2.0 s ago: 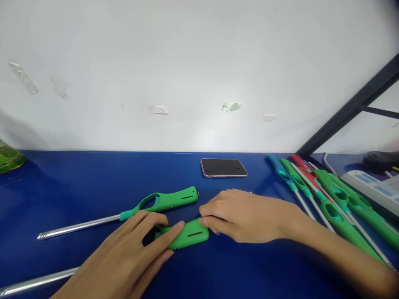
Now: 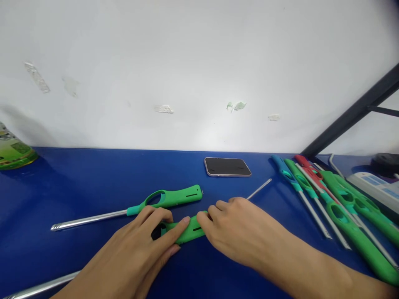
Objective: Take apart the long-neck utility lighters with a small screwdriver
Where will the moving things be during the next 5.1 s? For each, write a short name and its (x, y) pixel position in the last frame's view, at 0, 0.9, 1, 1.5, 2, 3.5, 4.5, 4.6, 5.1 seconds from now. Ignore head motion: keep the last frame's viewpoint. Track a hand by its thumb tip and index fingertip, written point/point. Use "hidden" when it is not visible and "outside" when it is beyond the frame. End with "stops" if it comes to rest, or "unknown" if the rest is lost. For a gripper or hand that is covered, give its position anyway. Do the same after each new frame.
small screwdriver: (251, 196) (250, 188) (249, 191) (263, 203) (248, 173) (269, 219) (265, 218) (264, 217) (265, 232)
green utility lighter body: (178, 232) (179, 233) (179, 235) (176, 228) (175, 227) (207, 233) (205, 231) (203, 226) (201, 239)
tiny screw: hidden hidden hidden hidden (207, 200) (214, 216) stops
left hand: (173, 238)/(192, 221) (171, 241)/(190, 223) (170, 239)/(191, 222) (172, 235)/(189, 215) (161, 238)/(191, 215) (166, 262)/(177, 237) unknown
right hand: (211, 222)/(212, 235) (211, 221)/(216, 226) (213, 225)/(215, 229) (211, 232)/(212, 243) (209, 195)/(220, 204) (238, 225)/(233, 222) (242, 225)/(229, 222) (240, 223)/(225, 216) (235, 236)/(214, 220)

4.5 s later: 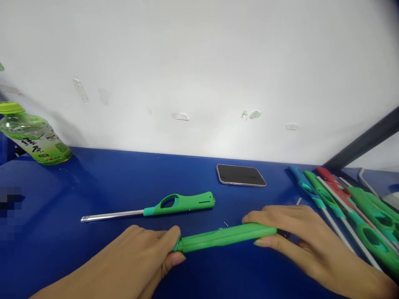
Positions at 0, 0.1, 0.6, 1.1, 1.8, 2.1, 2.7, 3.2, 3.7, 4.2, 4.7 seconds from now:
small screwdriver: (284, 231) (283, 229) (283, 246) (279, 256) (271, 253) (283, 244) (286, 210) (292, 219) (288, 225) (289, 226) (295, 223)
green utility lighter body: (218, 238) (216, 232) (215, 244) (216, 251) (212, 259) (214, 267) (215, 266) (215, 266) (214, 266) (219, 268) (218, 272)
green lighter casing half: hidden hidden hidden hidden hidden (223, 234) (245, 211) stops
right hand: (258, 235)/(243, 231) (256, 233)/(240, 225) (250, 246)/(228, 227) (252, 259)/(228, 237) (241, 258)/(231, 240) (246, 242)/(239, 231) (258, 203)/(262, 218) (248, 257)/(234, 236) (240, 264)/(226, 249) (250, 256)/(237, 254) (253, 244)/(242, 252)

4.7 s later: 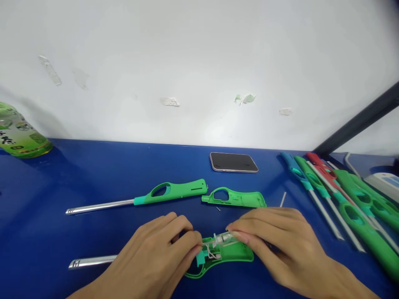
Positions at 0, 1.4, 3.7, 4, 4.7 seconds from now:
small screwdriver: (282, 203) (238, 224) (270, 206) (269, 205) (269, 210)
green utility lighter body: (209, 253) (207, 253) (206, 255) (207, 256) (205, 267)
clear fuel tank: (226, 238) (208, 222) (214, 221) stops
metal lighter neck with wires and teal trigger: hidden hidden (139, 244) (133, 216) (124, 178)
small metal valve lever: hidden (191, 222) (179, 215) stops
left hand: (195, 240)/(201, 251) (187, 223)/(190, 230) (175, 243)/(178, 256) unknown
right hand: (241, 226)/(231, 234) (205, 231)/(198, 217) (218, 268)/(225, 252) (218, 267)/(223, 250) (223, 280)/(219, 254)

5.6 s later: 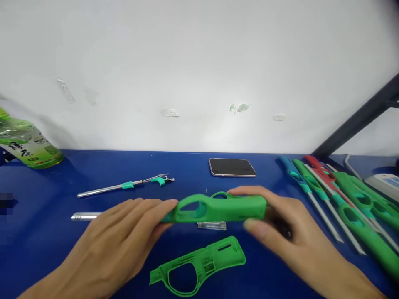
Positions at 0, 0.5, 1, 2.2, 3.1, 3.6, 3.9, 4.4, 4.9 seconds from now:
small screwdriver: (282, 226) (275, 232) (273, 236) (236, 252) (277, 259) (275, 275) (285, 293) outside outside
green utility lighter body: (201, 265) (201, 265) (201, 265) (194, 223) (197, 219) stops
green utility lighter body: (211, 208) (213, 227) (208, 224) (182, 189) (221, 278) (217, 273) (222, 280) stops
left hand: (164, 218)/(174, 201) (170, 234)/(180, 236) (159, 220)/(166, 215) (154, 206)/(165, 203) unknown
right hand: (239, 212)/(230, 190) (230, 227)/(222, 221) (244, 224)/(223, 220) (214, 239)/(226, 254) outside/(243, 270) (243, 290)/(242, 270) (242, 283)/(232, 259) (241, 288)/(231, 261) (239, 294)/(233, 268)

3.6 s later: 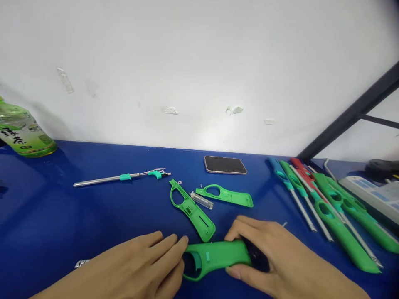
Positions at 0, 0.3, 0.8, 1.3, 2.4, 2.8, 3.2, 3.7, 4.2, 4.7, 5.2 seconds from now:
small screwdriver: (259, 256) (266, 271) (267, 279) (264, 277) (333, 287) (363, 291) (282, 279) (273, 278) (325, 282) (338, 287) (285, 280)
green utility lighter body: (208, 257) (212, 261) (212, 260) (210, 261) (210, 268) (210, 266) (207, 269) (208, 266) (212, 279) (213, 281) (204, 272)
green lighter casing half: hidden hidden hidden hidden (261, 228) (247, 219) (251, 225) stops
clear fuel tank: hidden hidden hidden hidden (238, 284) (238, 284) (238, 284) (241, 284) (252, 292) (249, 291) (248, 264)
teal lighter trigger: hidden hidden hidden hidden (198, 274) (198, 274) (196, 271) (185, 238) hidden hidden hidden
right hand: (230, 270)/(230, 253) (230, 264)/(222, 245) (229, 268)/(221, 247) (227, 273)/(222, 252) (294, 232)/(287, 251) (279, 225)/(272, 217) (240, 264)/(230, 249) (233, 265)/(225, 260) (245, 277)/(234, 262) (248, 281)/(235, 264) (249, 253)/(237, 247)

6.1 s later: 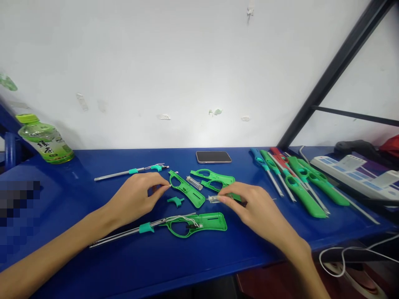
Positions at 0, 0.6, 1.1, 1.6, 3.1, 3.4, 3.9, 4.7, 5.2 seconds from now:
small screwdriver: (272, 200) (261, 206) (257, 208) (271, 207) (373, 240) (340, 237) (268, 231) (257, 229) (245, 219)
green utility lighter body: (195, 224) (195, 223) (194, 224) (201, 215) (240, 175) stops
metal lighter neck with wires: (145, 228) (149, 223) (152, 218) (139, 175) (140, 183) stops
green long-neck utility lighter: (300, 191) (300, 191) (300, 191) (300, 191) (297, 181) (275, 169) (198, 243) (193, 230) (193, 226)
left hand: (171, 187)/(171, 192) (167, 218)/(161, 216) (173, 210)/(167, 222) (158, 171)/(148, 185) (159, 176)/(164, 172) (152, 187)/(166, 178) (189, 257)/(200, 233) (189, 235)/(203, 221) (182, 222)/(203, 216)
right hand: (218, 195)/(216, 200) (200, 231)/(203, 212) (199, 233)/(203, 220) (211, 222)/(212, 211) (293, 184)/(304, 193) (283, 186)/(288, 185) (194, 260)/(197, 235) (323, 173)/(323, 248) (273, 178)/(285, 231)

